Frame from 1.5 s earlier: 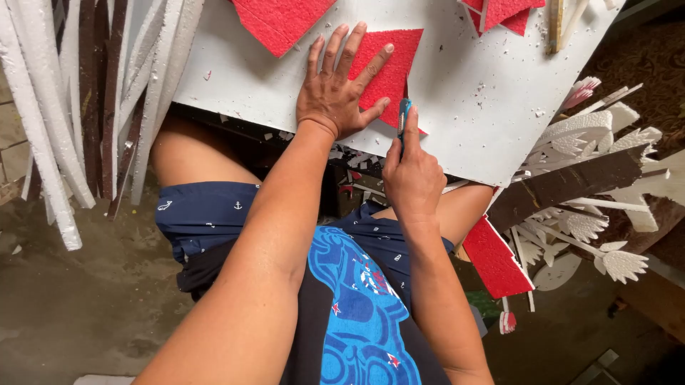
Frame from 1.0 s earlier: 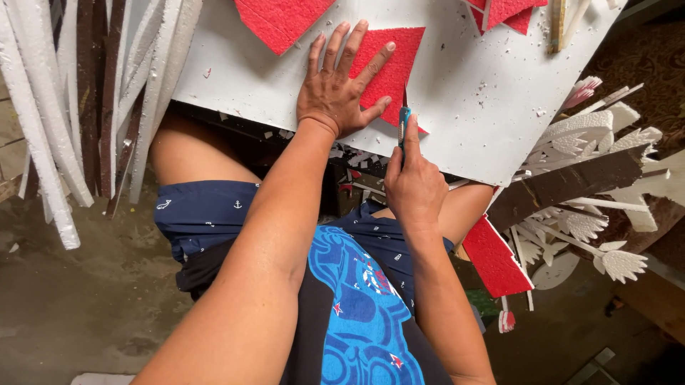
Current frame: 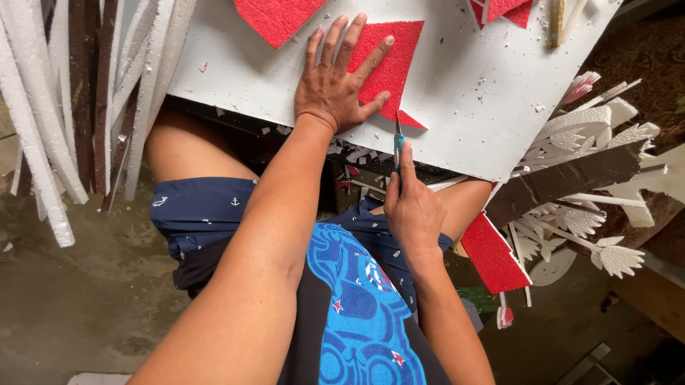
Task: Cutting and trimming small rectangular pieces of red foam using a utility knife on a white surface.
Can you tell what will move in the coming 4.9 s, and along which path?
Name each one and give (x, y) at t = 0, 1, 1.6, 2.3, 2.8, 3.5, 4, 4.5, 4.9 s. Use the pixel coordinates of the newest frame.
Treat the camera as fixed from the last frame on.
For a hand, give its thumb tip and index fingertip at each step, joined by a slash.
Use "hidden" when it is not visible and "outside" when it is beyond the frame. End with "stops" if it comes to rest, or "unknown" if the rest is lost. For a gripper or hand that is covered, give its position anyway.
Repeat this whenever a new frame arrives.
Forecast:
teal utility knife: (398, 144) (429, 92) (417, 68) (413, 66) (404, 96) (399, 129) (398, 147) (413, 178) (424, 77)
right hand: (394, 178)/(408, 142) (421, 124)/(443, 86) (410, 96)/(432, 59) (402, 100)/(426, 60) (397, 130)/(415, 91) (393, 167)/(408, 126) (395, 182)/(407, 143) (416, 203)/(421, 165) (414, 106)/(438, 71)

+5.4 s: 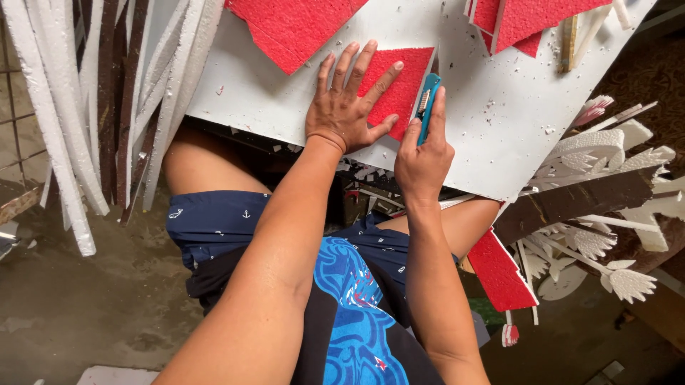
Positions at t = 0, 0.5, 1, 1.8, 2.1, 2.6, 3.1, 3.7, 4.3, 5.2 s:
teal utility knife: (428, 95) (425, 92) (425, 93) (420, 94) (419, 103) (411, 130) (406, 168) (435, 120) (423, 95) (409, 165)
right hand: (419, 123)/(443, 89) (417, 119)/(439, 85) (418, 119)/(438, 84) (408, 125)/(432, 87) (408, 137)/(428, 99) (404, 168)/(420, 129) (402, 203)/(414, 163) (426, 146)/(451, 112) (414, 118)/(436, 85) (402, 195)/(417, 159)

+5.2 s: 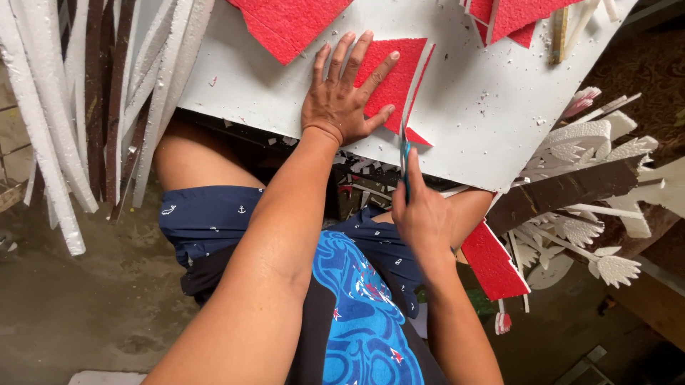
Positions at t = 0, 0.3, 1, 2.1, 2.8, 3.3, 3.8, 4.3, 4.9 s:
teal utility knife: (406, 156) (442, 183) (444, 151) (500, 115) (505, 117) (504, 116) (501, 115) stops
tapered red foam piece: (385, 80) (385, 82) (385, 81) (390, 81) outside stops
notched rectangular red foam piece: (290, 21) (290, 21) (290, 21) (290, 21) (290, 21) outside (390, 84) (411, 82) (411, 79)
thin red and white foam strip: (415, 98) (415, 98) (439, 127) (345, 188) stops
left hand: (393, 105)/(397, 53) (393, 107)/(396, 54) (394, 107)/(398, 52) (384, 127)/(395, 68) (432, 39)/outside (355, 36)/outside (374, 120)/(418, 87) (363, 117)/(411, 76) (393, 112)/(385, 55)
right hand: (399, 186)/(414, 150) (428, 205)/(440, 217) (427, 165)/(436, 179) (487, 124)/(495, 120) (494, 126)/(502, 122) (494, 126)/(502, 120) (490, 122)/(492, 124) stops

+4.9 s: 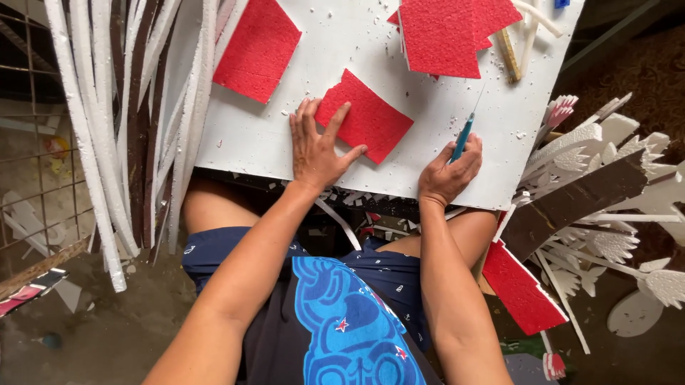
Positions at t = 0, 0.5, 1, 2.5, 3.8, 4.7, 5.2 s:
teal utility knife: (464, 134) (463, 134) (463, 135) (376, 122) (379, 127) (383, 149) (383, 169)
notched rectangular red foam piece: (364, 117) (359, 123) (347, 115) stops
left hand: (366, 148)/(347, 103) (350, 166)/(371, 121) (362, 145)/(348, 105) (351, 156)/(357, 116) stops
right hand: (456, 143)/(459, 147) (456, 146)/(464, 140) (454, 142)/(459, 145) (375, 142)/(381, 113) (375, 153)/(386, 122) (379, 176)/(393, 147) (380, 195)/(393, 167)

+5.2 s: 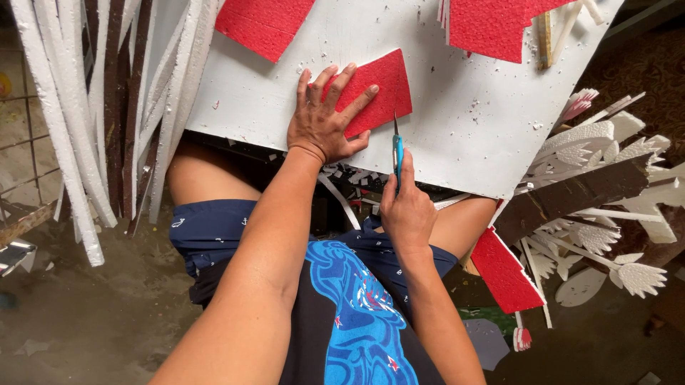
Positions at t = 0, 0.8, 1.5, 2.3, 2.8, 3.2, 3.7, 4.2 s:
teal utility knife: (397, 151) (409, 95) (403, 90) (402, 88) (400, 100) (399, 124) (396, 148) (414, 141)
right hand: (392, 179)/(408, 150) (403, 125)/(420, 93) (399, 120)/(413, 88) (398, 116)/(412, 84) (394, 129)/(411, 95) (394, 155)/(409, 123) (391, 177)/(407, 147) (409, 169)/(425, 139)

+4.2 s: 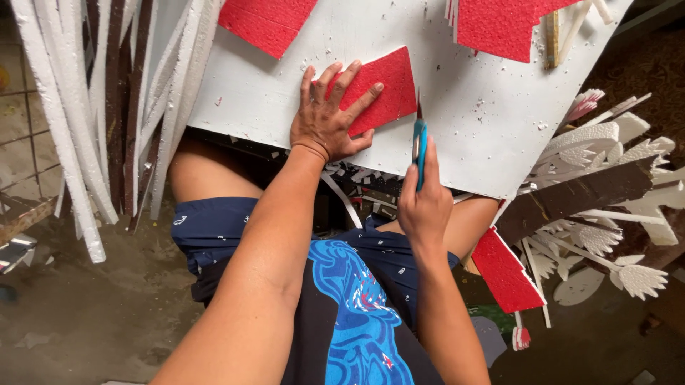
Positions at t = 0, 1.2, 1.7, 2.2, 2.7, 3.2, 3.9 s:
teal utility knife: (420, 140) (408, 85) (406, 105) (403, 122) (400, 169) (417, 96) (407, 91)
right hand: (414, 168)/(431, 138) (402, 115)/(419, 82) (399, 134)/(417, 100) (397, 151)/(414, 119) (395, 197)/(410, 166) (410, 124)/(427, 94) (404, 118)/(415, 87)

